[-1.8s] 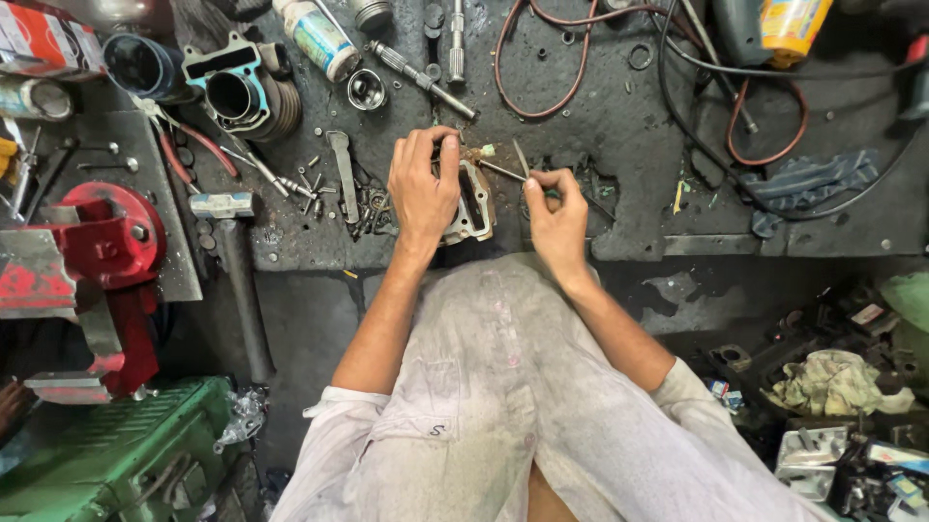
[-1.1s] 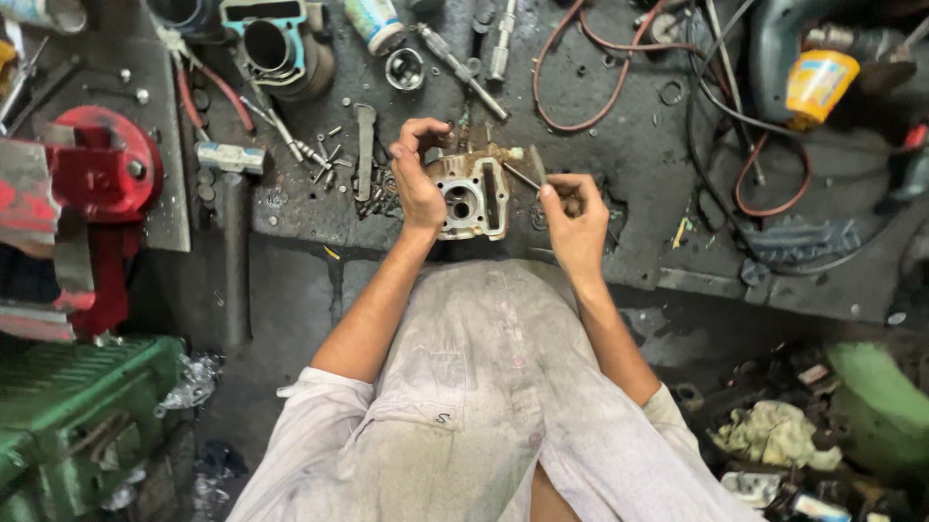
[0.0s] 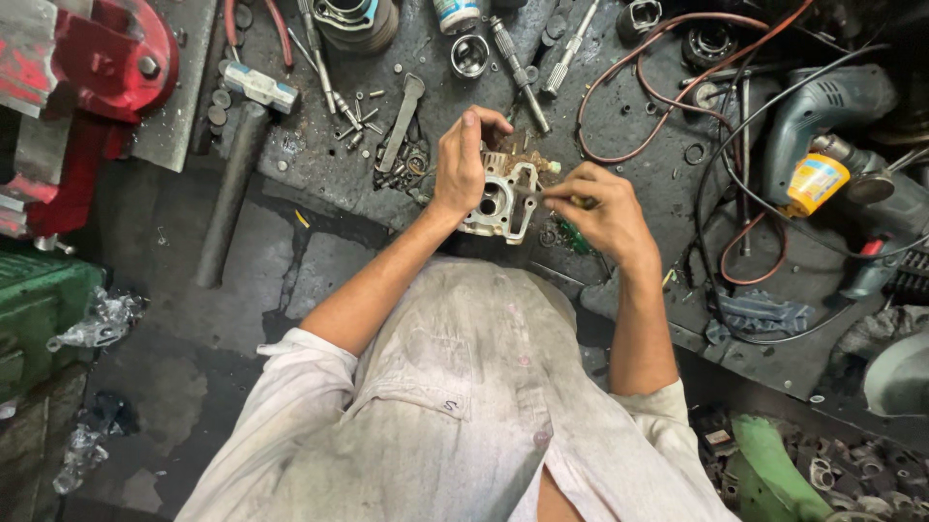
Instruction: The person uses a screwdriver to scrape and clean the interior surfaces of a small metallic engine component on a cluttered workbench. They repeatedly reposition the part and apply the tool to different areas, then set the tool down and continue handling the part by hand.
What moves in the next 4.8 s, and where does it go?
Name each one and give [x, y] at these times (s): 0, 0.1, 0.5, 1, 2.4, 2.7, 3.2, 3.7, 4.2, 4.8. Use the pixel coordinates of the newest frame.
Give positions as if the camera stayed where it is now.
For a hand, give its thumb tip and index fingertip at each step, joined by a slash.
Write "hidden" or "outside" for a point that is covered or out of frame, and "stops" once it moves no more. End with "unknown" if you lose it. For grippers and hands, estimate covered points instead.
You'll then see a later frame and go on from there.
small metal engine cylinder head: [498, 199] [499, 198] [499, 193] [502, 190] [501, 188] stops
thin flat metal scraper blade: [540, 196] [531, 235] [535, 215] [542, 197] [556, 166] [546, 197] [550, 176] [587, 180] [590, 170] [560, 187]
left hand: [465, 114]/[502, 132] [466, 112]/[501, 130] [469, 109]/[503, 129] [480, 107]/[509, 128] [483, 103]/[510, 125] [483, 102]/[510, 124] [486, 102]/[511, 123] [486, 102]/[512, 123] [491, 99]/[513, 122] [497, 101]/[514, 123]
right hand: [552, 205]/[551, 188] [542, 244]/[534, 231] [541, 228]/[534, 211] [552, 209]/[549, 193] [566, 175]/[570, 161] [549, 209]/[551, 194] [559, 182]/[568, 168] [578, 189]/[587, 174] [591, 181]/[605, 168] [557, 189]/[571, 175]

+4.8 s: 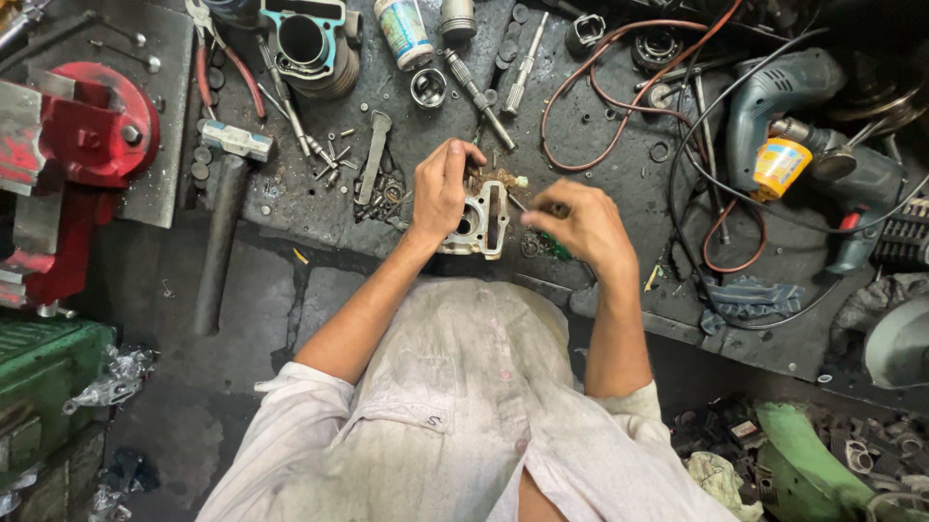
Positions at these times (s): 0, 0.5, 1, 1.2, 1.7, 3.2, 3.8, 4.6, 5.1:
thin flat metal scraper blade: [528, 215] [516, 220] [508, 229] [505, 238] [513, 194] [507, 190] [513, 199] [508, 200] [504, 201]
left hand: [454, 143]/[475, 161] [453, 142]/[475, 159] [446, 140]/[472, 155] [446, 139]/[473, 157] [443, 141]/[473, 157] [441, 138]/[473, 155] [489, 164]/[474, 139] [507, 200]/[465, 137] [506, 198]/[463, 136]
right hand: [525, 218]/[538, 202] [518, 226]/[535, 210] [510, 232]/[523, 219] [507, 245]/[522, 232] [512, 203]/[528, 191] [502, 204]/[520, 192] [513, 216]/[515, 186] [515, 212]/[509, 192] [505, 216]/[505, 194]

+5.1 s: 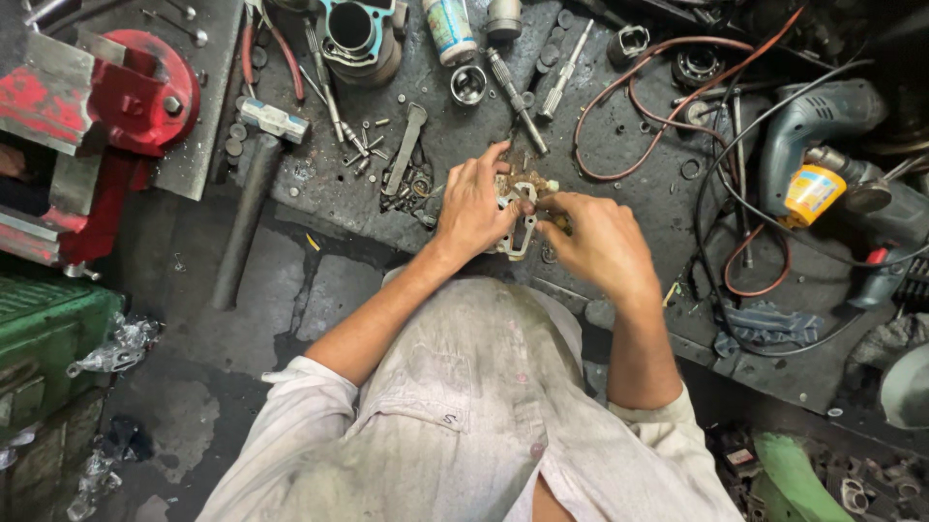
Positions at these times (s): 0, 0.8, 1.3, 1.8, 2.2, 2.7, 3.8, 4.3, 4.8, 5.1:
thin flat metal scraper blade: [539, 212] [542, 206] [539, 218] [543, 215] [541, 210] [532, 194] [541, 207] [543, 210] [542, 215] [539, 201]
left hand: [538, 208]/[501, 142] [535, 195]/[498, 131] [535, 214]/[501, 135] [538, 213]/[498, 137] [534, 212]/[503, 140] [518, 183]/[485, 128] [536, 209]/[492, 143] [539, 213]/[486, 136] [538, 216]/[495, 146] [538, 204]/[492, 138]

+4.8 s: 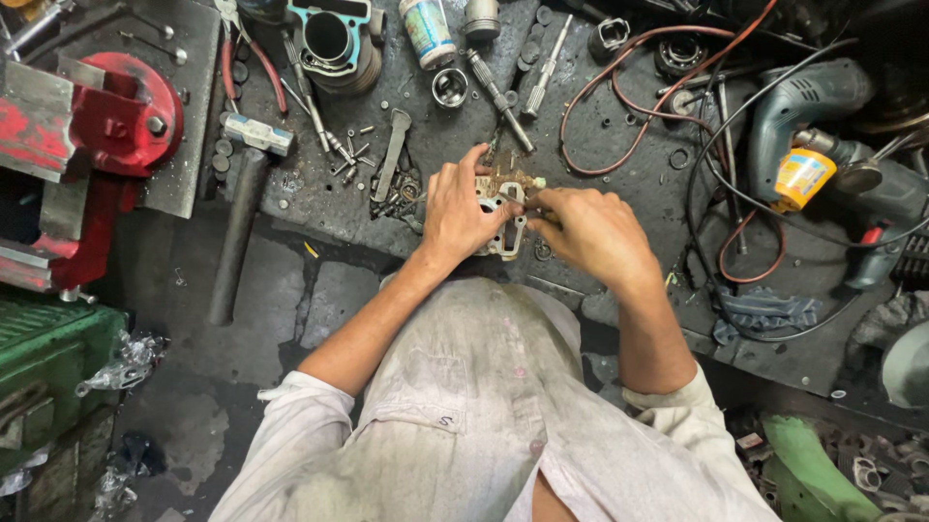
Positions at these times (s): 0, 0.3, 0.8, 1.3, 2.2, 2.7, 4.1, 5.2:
thin flat metal scraper blade: [530, 210] [526, 197] [520, 187] [527, 192] [527, 186] [532, 205] [531, 197] [537, 209]
left hand: [527, 212]/[480, 144] [526, 200]/[476, 136] [525, 192]/[471, 128] [528, 198]/[479, 133] [520, 176]/[471, 127] [530, 206]/[479, 135] [530, 196]/[486, 131] [530, 209]/[484, 138]
right hand: [533, 227]/[536, 205] [534, 210]/[530, 195] [527, 202]/[539, 188] [536, 210]/[532, 191] [533, 205]/[535, 182] [539, 219]/[538, 195] [533, 210]/[541, 203] [537, 219]/[544, 209]

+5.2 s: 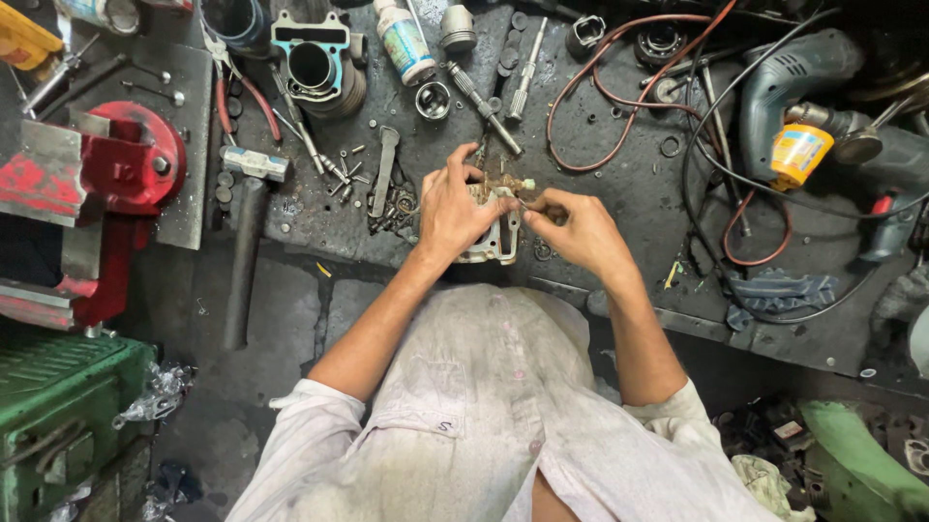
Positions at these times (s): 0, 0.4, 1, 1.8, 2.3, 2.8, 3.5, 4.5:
left hand: [520, 207]/[468, 141] [521, 207]/[470, 146] [522, 212]/[471, 146] [517, 208]/[471, 148] [517, 204]/[467, 143] [517, 205]/[467, 143] [516, 196]/[469, 146] [505, 195]/[466, 146]

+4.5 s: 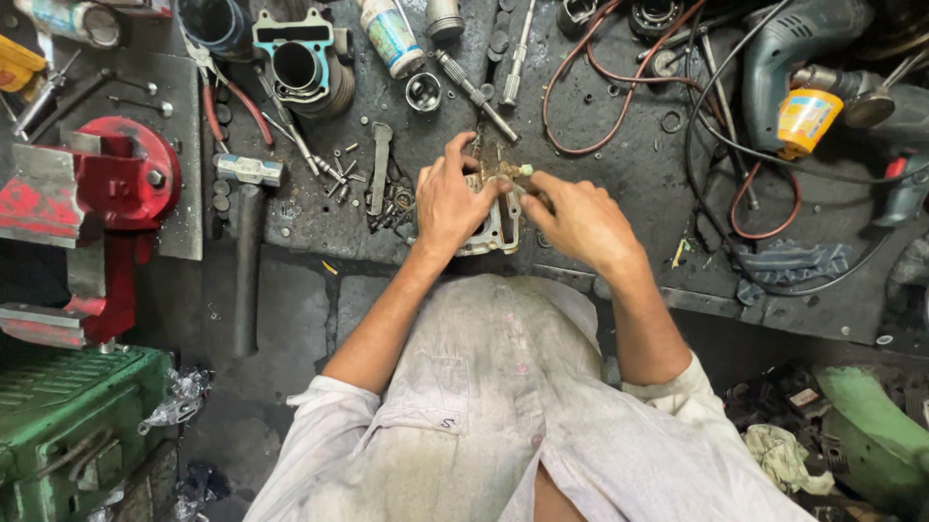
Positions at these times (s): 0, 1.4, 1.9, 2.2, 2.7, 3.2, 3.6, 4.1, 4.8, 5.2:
small metal engine cylinder head: [483, 216] [499, 210] [527, 240] [509, 233] [488, 234] stops
thin flat metal scraper blade: [523, 187] [600, 193] [650, 194] [615, 202] [564, 217] [519, 243] [513, 247] [511, 256] [520, 237] [518, 233]
left hand: [508, 185]/[465, 138] [429, 191]/[425, 176] [489, 279]/[470, 278] [523, 204]/[494, 182] [490, 227]/[450, 195] [494, 214]/[477, 182] [489, 212]/[474, 193] stops
right hand: [526, 198]/[535, 186] [617, 214]/[609, 203] [645, 222]/[634, 211] [618, 224]/[601, 223] [577, 231]/[563, 236] [526, 250]/[528, 244] [522, 252]/[525, 248] [514, 259]/[519, 252] [522, 244]/[536, 244] [521, 239]/[538, 240]

